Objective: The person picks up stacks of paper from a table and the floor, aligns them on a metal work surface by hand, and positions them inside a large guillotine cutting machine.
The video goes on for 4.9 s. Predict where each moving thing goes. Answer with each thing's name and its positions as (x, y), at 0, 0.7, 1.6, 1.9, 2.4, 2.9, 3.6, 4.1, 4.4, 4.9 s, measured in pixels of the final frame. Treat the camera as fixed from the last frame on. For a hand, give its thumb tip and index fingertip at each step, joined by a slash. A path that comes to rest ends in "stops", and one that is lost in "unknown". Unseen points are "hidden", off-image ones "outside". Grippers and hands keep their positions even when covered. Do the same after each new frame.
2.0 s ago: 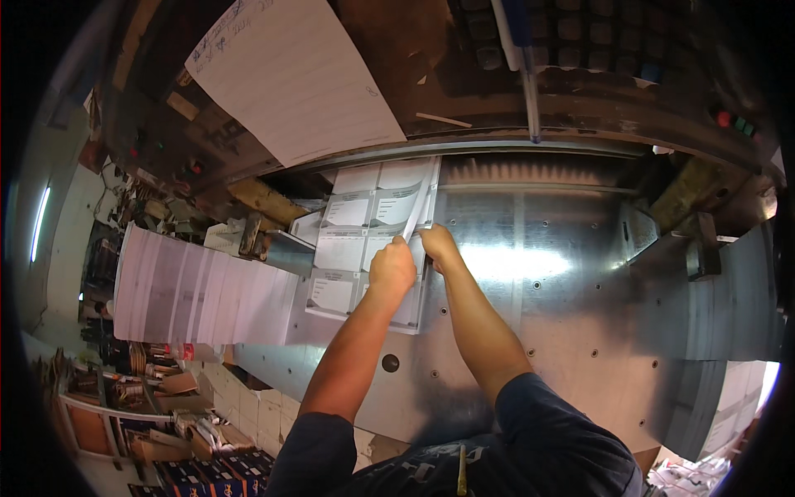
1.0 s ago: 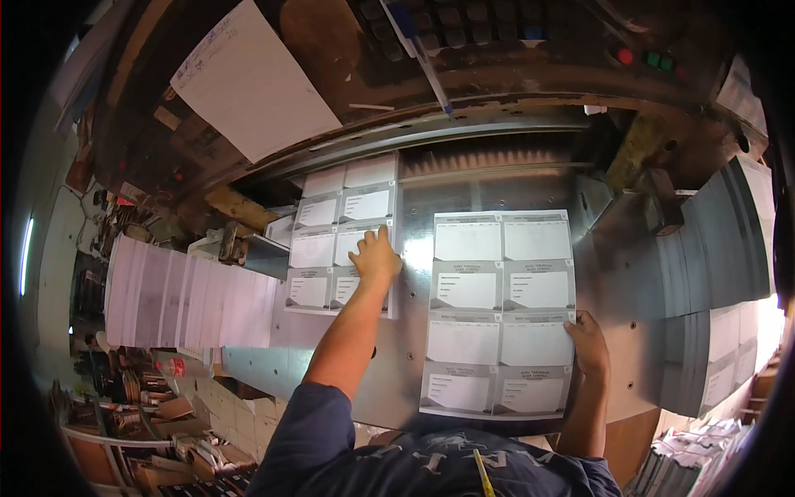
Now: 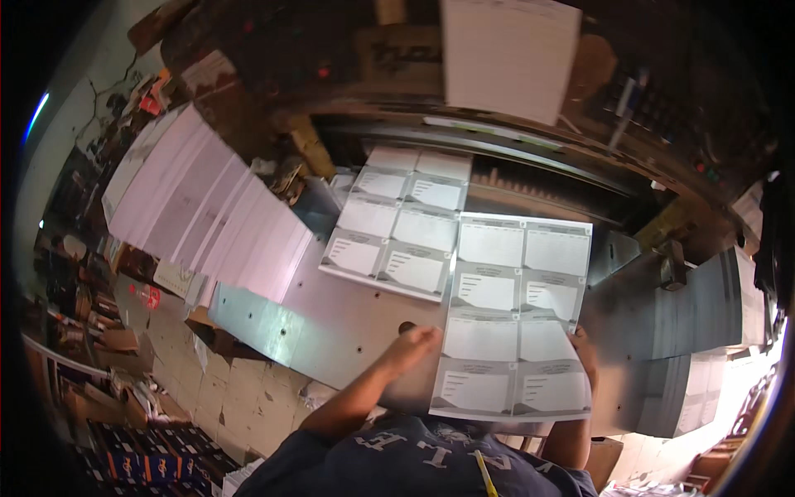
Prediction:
thick stack of printed sheets: (397, 220) (397, 220) (401, 217) (399, 218) (399, 221) (402, 218) (397, 222) (405, 221) (415, 215) (414, 222)
thin batch of printed sheets: (518, 317) (429, 255) hidden hidden hidden hidden hidden hidden hidden hidden
left hand: (437, 333)/(433, 333) (367, 273)/(355, 264) (341, 284)/(335, 251) (339, 279)/(334, 251) (347, 287)/(340, 280) (391, 287)/(405, 300) (374, 264)/(372, 266) (363, 263)/(372, 279) (366, 248)/(381, 247) (405, 297)/(383, 254)
right hand: (566, 331)/(562, 324) (495, 259)/(500, 271) (433, 306)/(454, 259) (433, 298)/(452, 253) (449, 259)/(479, 268) (430, 250)/(430, 261) (443, 204)/(440, 210) (457, 230)/(472, 242) (446, 226)/(449, 240) (468, 304)/(471, 292)

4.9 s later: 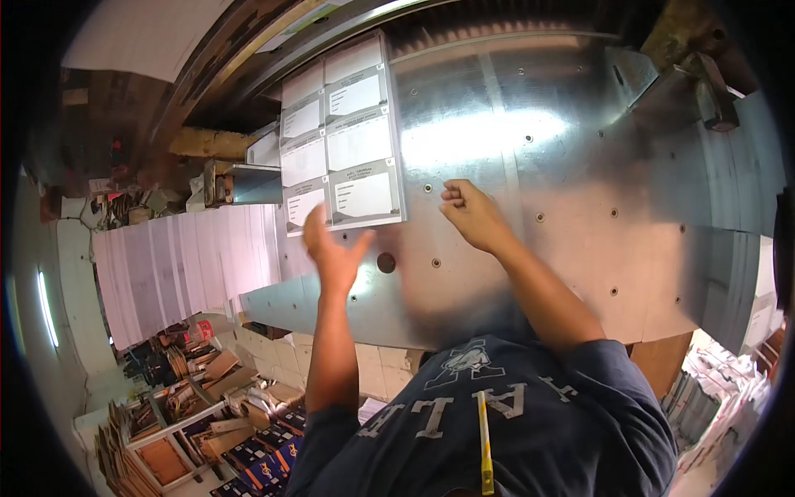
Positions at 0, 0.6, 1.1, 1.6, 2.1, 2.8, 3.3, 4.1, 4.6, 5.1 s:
thick stack of printed sheets: (335, 147) (335, 144) (333, 135) (330, 136) (329, 136) (325, 137) (319, 148) (315, 150) (320, 147) (328, 153)
thin batch of printed sheets: hidden hidden hidden hidden hidden (400, 201) (398, 193) (396, 188) (404, 177) (517, 224)
left hand: (367, 231)/(321, 200) (398, 217)/(402, 193) (394, 218)/(397, 192) (390, 217)/(392, 186) (390, 220)/(392, 187) (386, 216)/(391, 182) (377, 208)/(368, 178) (367, 199)/(362, 170) (371, 203)/(364, 168) (392, 207)/(379, 173)
right hand: (443, 206)/(447, 187) (425, 220)/(429, 208) (394, 202)/(407, 199) (382, 193)/(386, 193) (402, 195)/(394, 193) (403, 201)/(406, 190) (401, 214)/(424, 187) (396, 185)/(399, 193) (422, 191)/(423, 194) (613, 299)/(608, 301)

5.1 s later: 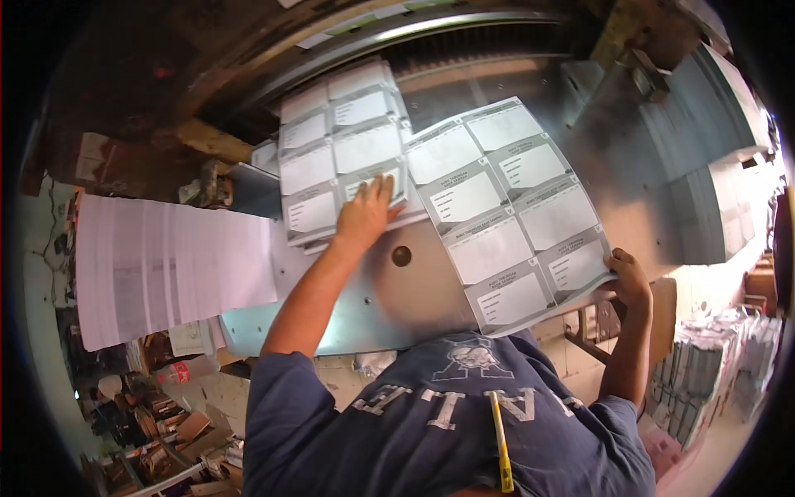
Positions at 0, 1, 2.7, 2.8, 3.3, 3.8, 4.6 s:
thick stack of printed sheets: (340, 154) (342, 162) (318, 158) (317, 160) (327, 165) (324, 163) (347, 144)
thin batch of printed sheets: (509, 214) (500, 192) hidden hidden hidden hidden hidden
left hand: (398, 208)/(386, 176) (432, 257)/(429, 257) (315, 246)/(285, 212) (316, 245)/(285, 212) (323, 233)/(336, 225) (314, 231)/(335, 229) (319, 219)/(328, 209)
right hand: (606, 256)/(602, 260) (573, 263)/(563, 261) (405, 215)/(405, 146) (401, 220)/(403, 148) (385, 175)/(427, 154) (392, 157)/(400, 163) (361, 122)/(365, 129)

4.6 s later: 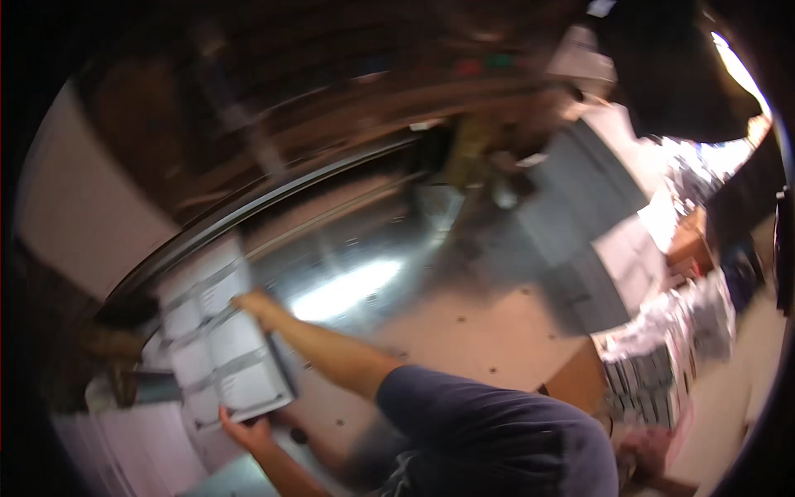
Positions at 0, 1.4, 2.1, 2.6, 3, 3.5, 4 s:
left hand: (220, 404)/(226, 391) (223, 417)/(247, 409) (210, 416)/(235, 409) (207, 421)/(227, 405) (206, 416)/(226, 401) (208, 412)/(221, 397) (279, 345)/(254, 339)
right hand: (232, 300)/(238, 302) (228, 290)/(252, 286) (231, 300)/(269, 283) (264, 399)/(274, 338) (292, 403)/(277, 369) (278, 403)/(274, 347) (325, 324)/(325, 302)

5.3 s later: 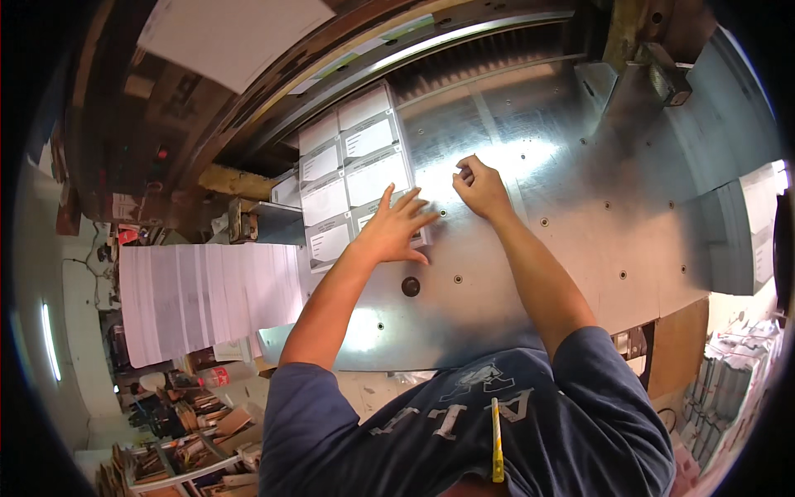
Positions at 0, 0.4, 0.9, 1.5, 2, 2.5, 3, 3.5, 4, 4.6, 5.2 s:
thick stack of printed sheets: (353, 180) (353, 180) (353, 180) (357, 195) (352, 200) (346, 200) (345, 206) stops
left hand: (428, 251)/(431, 217) (413, 253)/(406, 238) (411, 253)/(406, 237) (348, 260)/(351, 249) (330, 251)/(343, 242) (330, 253)/(337, 244) (329, 257)/(338, 247) (338, 275)/(353, 262) (368, 339)/(363, 330) (407, 402)/(397, 399) (482, 494)/outside
right hand: (456, 177)/(460, 167) (499, 161)/(502, 153) (512, 154)/(516, 153) (433, 243)/(428, 213) (426, 236)/(427, 199) (425, 240)/(429, 197) (417, 245)/(427, 202) (344, 176)/(336, 154) (353, 222)/(351, 187) (428, 306)/(418, 273) (451, 290)/(454, 259)

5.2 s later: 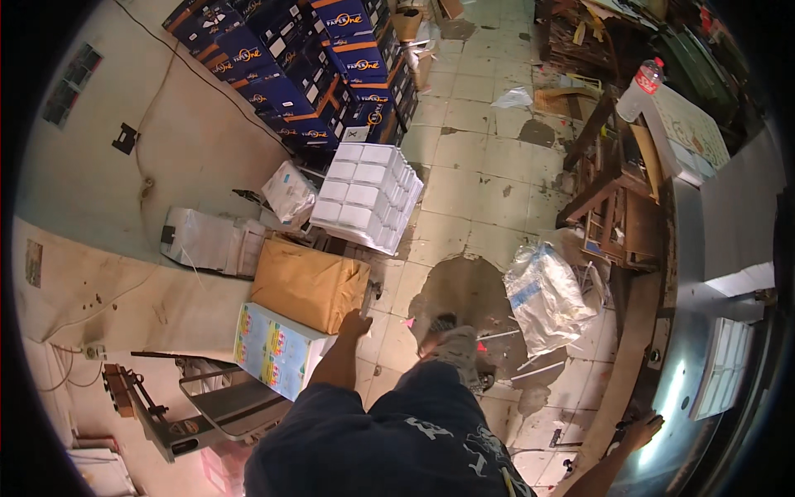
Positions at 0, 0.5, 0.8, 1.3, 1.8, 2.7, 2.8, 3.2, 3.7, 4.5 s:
bundle of printed form sheets: (356, 190) (356, 190) (356, 190) (352, 198) (353, 194) (344, 188) (342, 187) (327, 165) (347, 131) (635, 454)
left hand: (372, 320)/(358, 311) (365, 213)/(358, 205) (382, 167)/(375, 160) (393, 167)/(390, 159) (394, 164)/(388, 157) (373, 157)/(364, 161) (367, 157)/(359, 163) (328, 154)/(320, 157) (318, 139)/(316, 102) (632, 360)/(642, 348)
right hand: (653, 411)/(662, 417) (491, 363)/(509, 358) (432, 230)/(440, 227) (437, 206)/(443, 209) (437, 207)/(442, 211) (442, 211)/(447, 212) (436, 201)/(440, 201) (350, 143)/(339, 128) (346, 121)/(346, 106) outside

